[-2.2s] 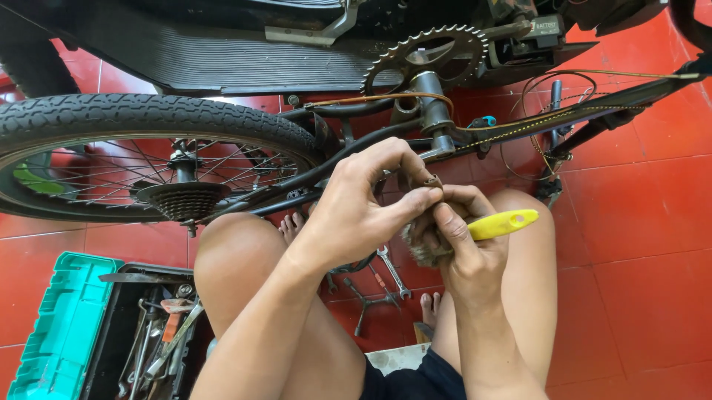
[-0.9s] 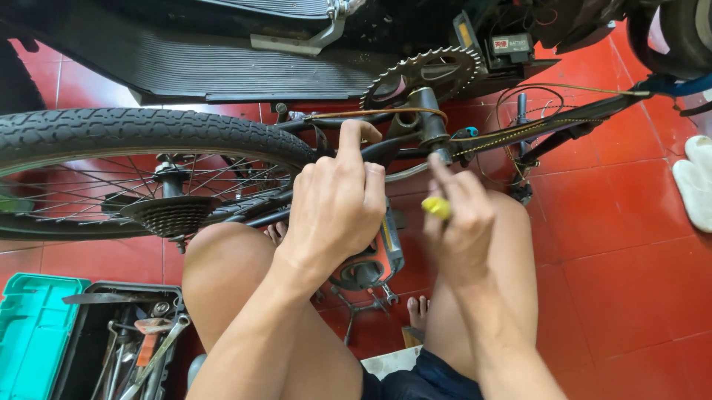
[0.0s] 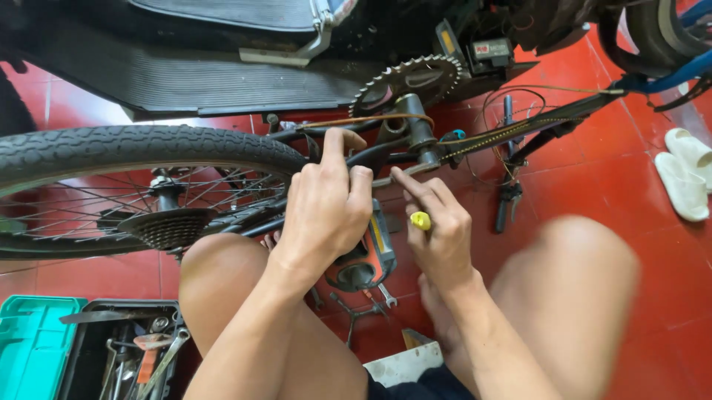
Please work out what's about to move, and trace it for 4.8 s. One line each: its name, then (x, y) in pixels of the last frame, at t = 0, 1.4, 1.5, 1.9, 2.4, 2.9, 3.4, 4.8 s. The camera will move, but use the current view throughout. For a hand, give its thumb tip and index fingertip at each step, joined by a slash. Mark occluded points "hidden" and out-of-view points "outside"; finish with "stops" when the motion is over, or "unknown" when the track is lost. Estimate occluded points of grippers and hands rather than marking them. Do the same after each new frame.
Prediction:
yellow-handled paintbrush: (421, 221) (431, 211) (440, 199) (417, 223) (415, 224) (521, 189) (522, 174) (437, 202)
folded strip of brown sandpaper: hidden hidden hidden hidden hidden (447, 154) (353, 158) (332, 156)
bicycle crank with orange and grey pedal: (365, 247) (365, 247) (365, 247) (365, 247) (365, 247) (365, 247) (344, 245) (345, 246)
left hand: (358, 171)/(363, 148) (349, 168)/(360, 143) (349, 167)/(363, 140) (351, 166)/(363, 134) (348, 171)/(359, 142) (400, 175)/(390, 125) (336, 160)/(335, 148) (313, 157)/(309, 146)
right hand: (409, 195)/(391, 167) (416, 184)/(398, 157) (424, 177)/(415, 152) (394, 188)/(379, 166) (399, 200)/(389, 186) (452, 176)/(471, 162) (560, 149)/(487, 155) (397, 213)/(402, 188)

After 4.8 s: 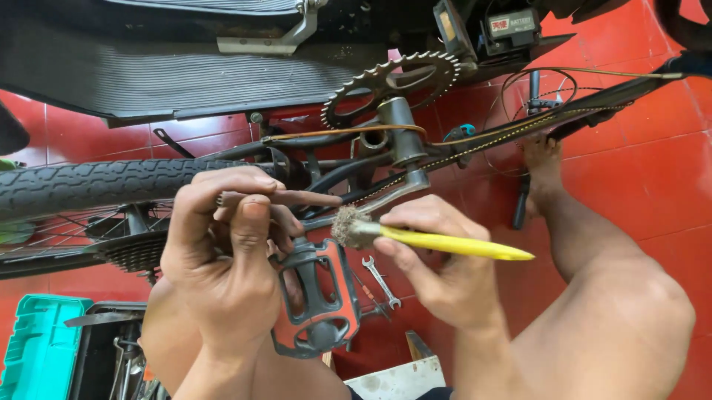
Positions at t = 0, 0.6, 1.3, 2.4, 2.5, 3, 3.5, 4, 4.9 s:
yellow-handled paintbrush: (428, 240) (497, 226) (382, 275) (322, 222) (354, 226) (354, 199) (434, 233) (445, 230) (464, 252)
folded strip of brown sandpaper: (287, 198) (288, 197) (297, 195) (303, 199) (304, 198) (312, 196) (320, 198) (314, 201) (347, 211)
left hand: (260, 201)/(256, 187) (250, 196)/(250, 184) (263, 193)/(263, 184) (276, 198)/(271, 184) (276, 198)/(272, 181) (288, 195)/(283, 178) (297, 194)/(296, 177) (290, 201)/(294, 179) (326, 198)/(310, 148)
right hand: (381, 249)/(386, 222) (470, 205)/(478, 199) (349, 257)/(367, 251) (338, 235)/(321, 213) (359, 229)/(351, 211) (375, 208)/(354, 192) (391, 240)/(399, 216) (412, 218)/(427, 209) (438, 247)/(448, 194)

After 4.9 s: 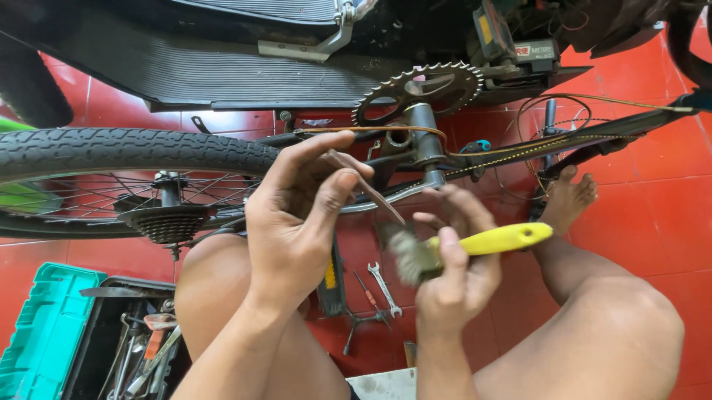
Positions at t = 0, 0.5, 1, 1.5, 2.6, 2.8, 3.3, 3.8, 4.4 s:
yellow-handled paintbrush: (469, 246) (465, 237) (447, 226) (416, 230) (445, 243) (398, 292) (408, 271) (456, 226) (410, 268)
folded strip of brown sandpaper: (373, 193) (442, 191) hidden hidden hidden hidden hidden hidden hidden
bicycle crank with orange and grey pedal: (330, 272) (330, 272) (349, 261) (360, 267) (375, 269) (370, 269) (377, 268) stops
left hand: (356, 181)/(346, 135) (353, 187)/(336, 158) (345, 208)/(339, 215) (346, 209)/(354, 206) (344, 208)/(361, 206) (338, 207)/(358, 206) (344, 205)/(361, 203) (337, 203)/(357, 203) (339, 200)/(358, 201)
right hand: (446, 240)/(459, 192) (433, 217)/(448, 180) (434, 213)/(431, 175) (396, 229)/(363, 191) (436, 227)/(424, 182) (364, 269)/(362, 247) (371, 243)/(372, 194) (439, 204)/(435, 171) (381, 238)/(381, 193)

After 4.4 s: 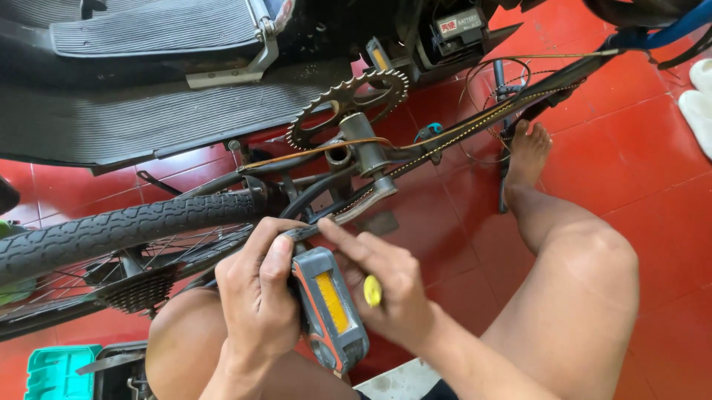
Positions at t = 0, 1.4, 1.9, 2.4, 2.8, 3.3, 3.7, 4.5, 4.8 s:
yellow-handled paintbrush: (373, 291) (404, 253) (398, 259) (413, 240) (399, 244) (378, 281) (386, 270) (396, 201) (383, 207)
right hand: (339, 267)/(326, 224) (393, 229)/(380, 190) (386, 239)/(369, 195) (397, 224)/(382, 187) (375, 229)/(365, 189) (346, 258)/(327, 215) (355, 252)/(333, 212) (398, 211)/(371, 189) (385, 219)/(358, 203)

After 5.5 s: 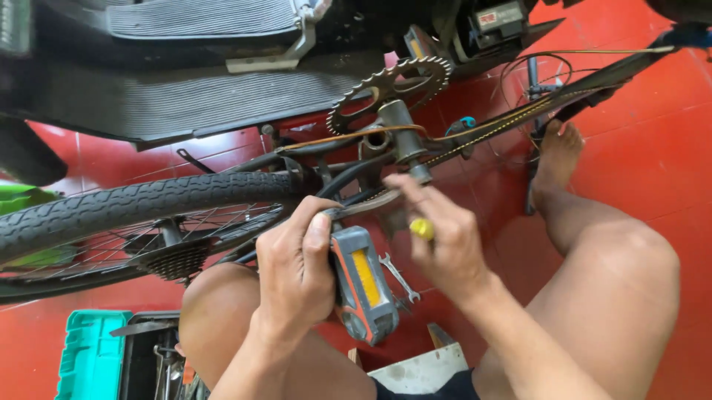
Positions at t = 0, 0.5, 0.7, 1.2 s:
yellow-handled paintbrush: (422, 229) (527, 222) (495, 264) (514, 216)
folded strip of brown sandpaper: hidden (475, 186) (427, 243) (297, 238)
bicycle crank with orange and grey pedal: (363, 280) (341, 281) (337, 280) (327, 277)
left hand: (321, 220)/(341, 216) (313, 236)/(319, 207) (401, 260)/(393, 217) (252, 227)/(252, 217)
right hand: (419, 222)/(392, 176) (478, 205)/(483, 195) (425, 256)/(422, 233) (495, 194)/(475, 203)

